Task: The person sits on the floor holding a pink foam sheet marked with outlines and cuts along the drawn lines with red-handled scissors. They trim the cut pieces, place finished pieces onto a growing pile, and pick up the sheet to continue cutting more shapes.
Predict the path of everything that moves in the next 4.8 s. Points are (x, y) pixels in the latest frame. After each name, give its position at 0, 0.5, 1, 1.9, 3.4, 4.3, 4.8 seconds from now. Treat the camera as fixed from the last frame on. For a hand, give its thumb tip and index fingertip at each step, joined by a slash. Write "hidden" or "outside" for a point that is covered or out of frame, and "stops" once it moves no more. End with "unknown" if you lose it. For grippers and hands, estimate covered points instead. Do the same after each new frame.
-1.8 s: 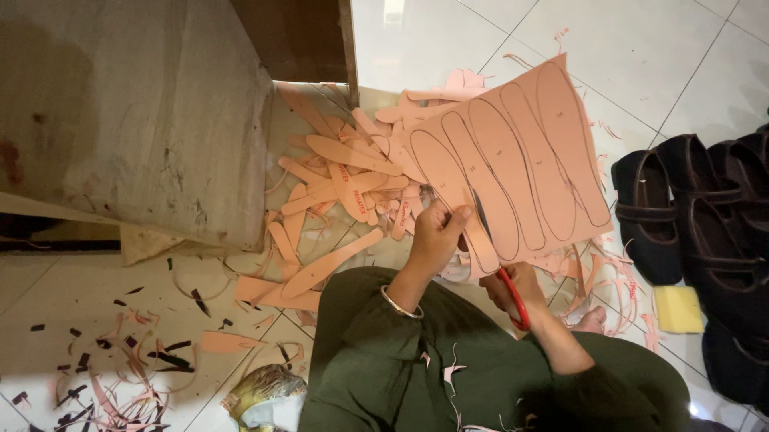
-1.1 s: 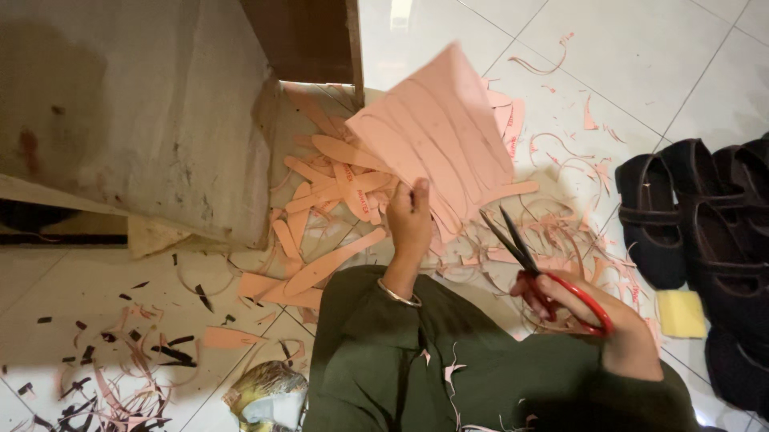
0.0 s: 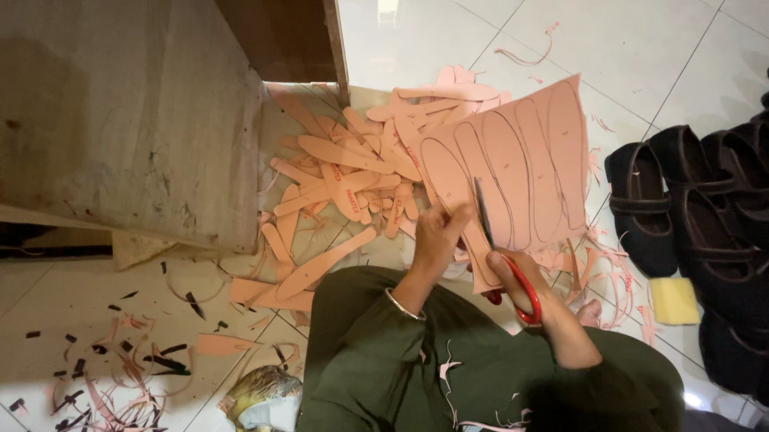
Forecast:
pink foam sheet with outlines: (509, 172) (499, 176) (512, 185) (518, 202) (530, 208) stops
left hand: (471, 206)/(472, 211) (466, 199)/(463, 196) (476, 208)/(473, 208) (474, 208)/(469, 222) (484, 218)/(478, 219) (487, 225)/(483, 234) (487, 230)/(486, 237)
right hand: (490, 252)/(476, 273) (482, 255)/(491, 282) (485, 251)/(471, 263) (482, 250)/(491, 278) (486, 248)/(493, 271) (494, 244)/(486, 265) (493, 241)/(497, 279)

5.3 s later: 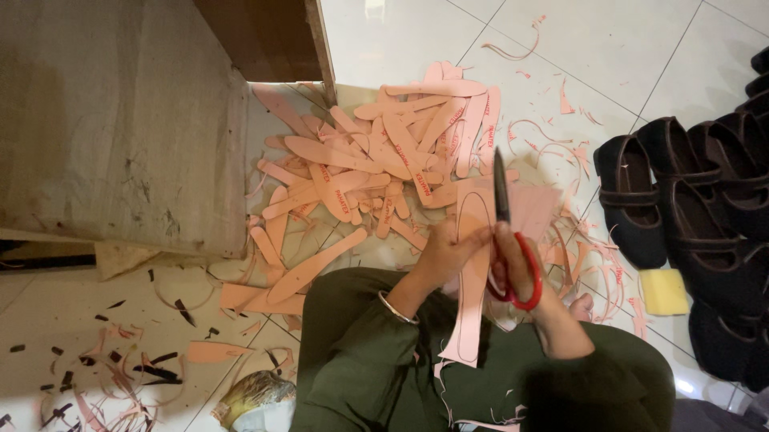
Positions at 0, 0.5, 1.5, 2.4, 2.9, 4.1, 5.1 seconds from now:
red-handled scissors: (505, 233) (510, 234) (521, 237) (488, 250) (487, 252) (503, 244) (508, 241)
pink foam insole piece: (472, 271) (461, 220) (447, 225) (460, 241) (466, 249) (477, 266) (474, 267)
left hand: (485, 229)/(486, 241) (446, 202)/(442, 187) (446, 186)/(438, 205) (460, 199)/(451, 215) (460, 205)/(452, 223) (480, 218)/(468, 232) (489, 224)/(476, 235)
right hand: (503, 223)/(497, 263) outside (492, 253)/(488, 240) (476, 267)/(478, 273) (472, 253)/(473, 263) (484, 251)/(485, 256) (492, 248)/(492, 263)

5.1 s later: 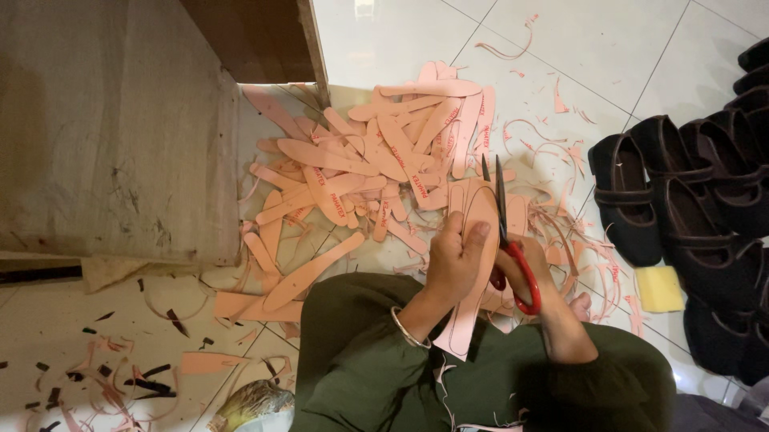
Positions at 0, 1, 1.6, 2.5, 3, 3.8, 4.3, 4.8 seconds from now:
red-handled scissors: (505, 241) (531, 245) (535, 250) (534, 240) (558, 220) (506, 237) (493, 244) (496, 247)
pink foam insole piece: (472, 269) (469, 270) (463, 267) (464, 259) (491, 267) (407, 191) stops
left hand: (486, 225)/(473, 236) (494, 241)/(466, 246) (490, 242)/(461, 248) (479, 264)/(487, 243) (487, 270)/(494, 240) (464, 210)/(467, 212) stops
right hand: (488, 249)/(489, 264) (530, 295)/(520, 273) (527, 272)/(543, 288) (519, 256)/(537, 281) (531, 229)/(529, 233) (488, 252)/(479, 243) (480, 267)/(474, 256) (484, 262)/(483, 272)

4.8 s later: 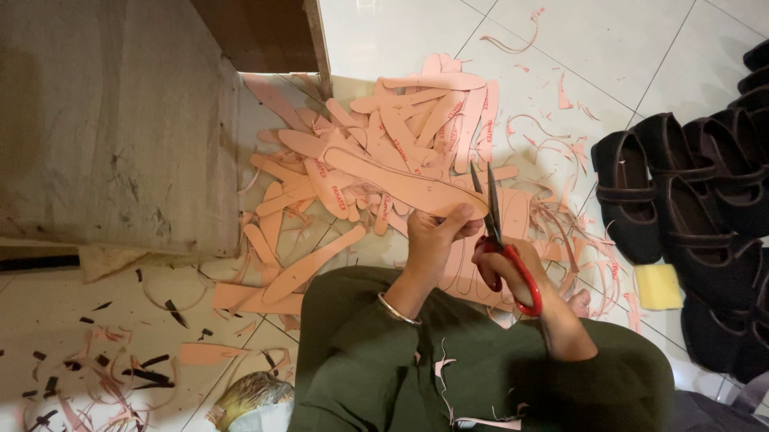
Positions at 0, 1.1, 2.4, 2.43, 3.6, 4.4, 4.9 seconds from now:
pink foam insole piece: (406, 186) (404, 173) (421, 162) (421, 162) (456, 170) (466, 185) (464, 186)

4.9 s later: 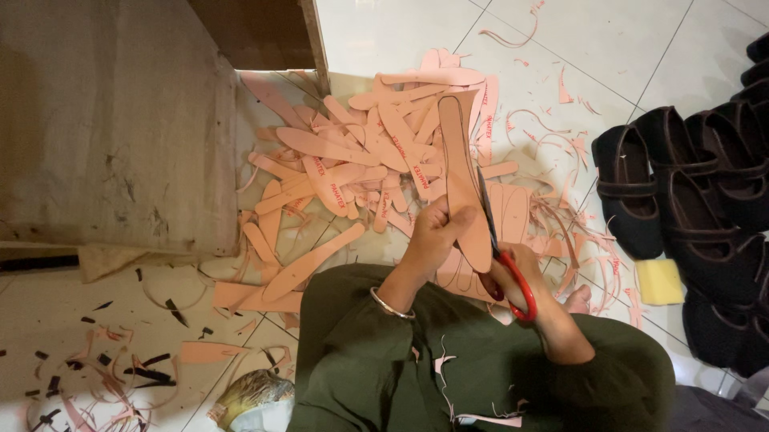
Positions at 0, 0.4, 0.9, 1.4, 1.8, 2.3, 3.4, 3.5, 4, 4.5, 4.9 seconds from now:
red-handled scissors: (496, 250) (495, 249) (497, 248) (496, 249) (500, 254) (500, 255) (484, 222) (477, 219) (484, 218) (488, 238) (488, 236)
pink foam insole piece: (464, 182) (470, 199) (467, 199) (469, 219) (469, 219) (473, 233) (488, 244) (483, 246) (489, 259) (490, 274) (492, 275)
left hand: (470, 209)/(474, 210) (469, 209)/(465, 215) (467, 209)/(466, 213) (469, 212)/(467, 218) (463, 208)/(464, 214) (466, 207)/(459, 218) (464, 206)/(459, 212) (458, 202)/(454, 210) (469, 209)/(459, 221) stops
right hand: (483, 256)/(487, 274) (478, 262)/(473, 252) (485, 259)/(486, 273) (480, 259)/(475, 260) (477, 259)/(474, 265) (472, 252)/(467, 257) (469, 247)/(460, 252) (466, 251)/(458, 256) (464, 242)/(455, 242) stops

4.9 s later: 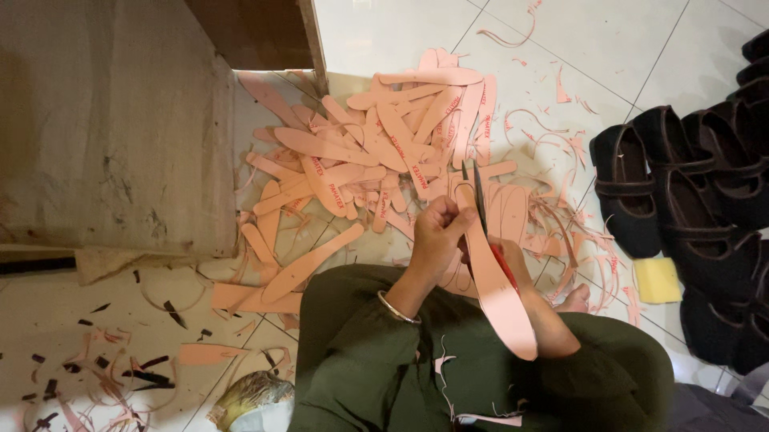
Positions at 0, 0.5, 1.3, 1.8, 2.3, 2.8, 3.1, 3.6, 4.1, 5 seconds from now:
red-handled scissors: (487, 235) (487, 238) (485, 238) (543, 210) (533, 215) (491, 237) (485, 237) (494, 239) (494, 239) (488, 244)
pink foam insole piece: (490, 275) (485, 288) (483, 285) (468, 284) (426, 253) (403, 245) (411, 259) (439, 285) (433, 280) (397, 250)
left hand: (472, 209)/(461, 220) (473, 213)/(462, 220) (470, 209)/(463, 218) (487, 237)/(496, 241) (495, 229)/(495, 207) (461, 207)/(462, 197) (470, 211)/(461, 206) (480, 223)/(465, 217) (477, 222)/(465, 215) (471, 214)/(459, 210)
right hand: (464, 239)/(456, 244) (465, 238)/(459, 247) (468, 242)/(466, 254) (516, 209)/(512, 220) (504, 218)/(499, 229) (480, 265)/(467, 251) (478, 268)/(473, 263) (481, 266)/(472, 263) (486, 263)/(480, 272) (483, 267)/(482, 279)

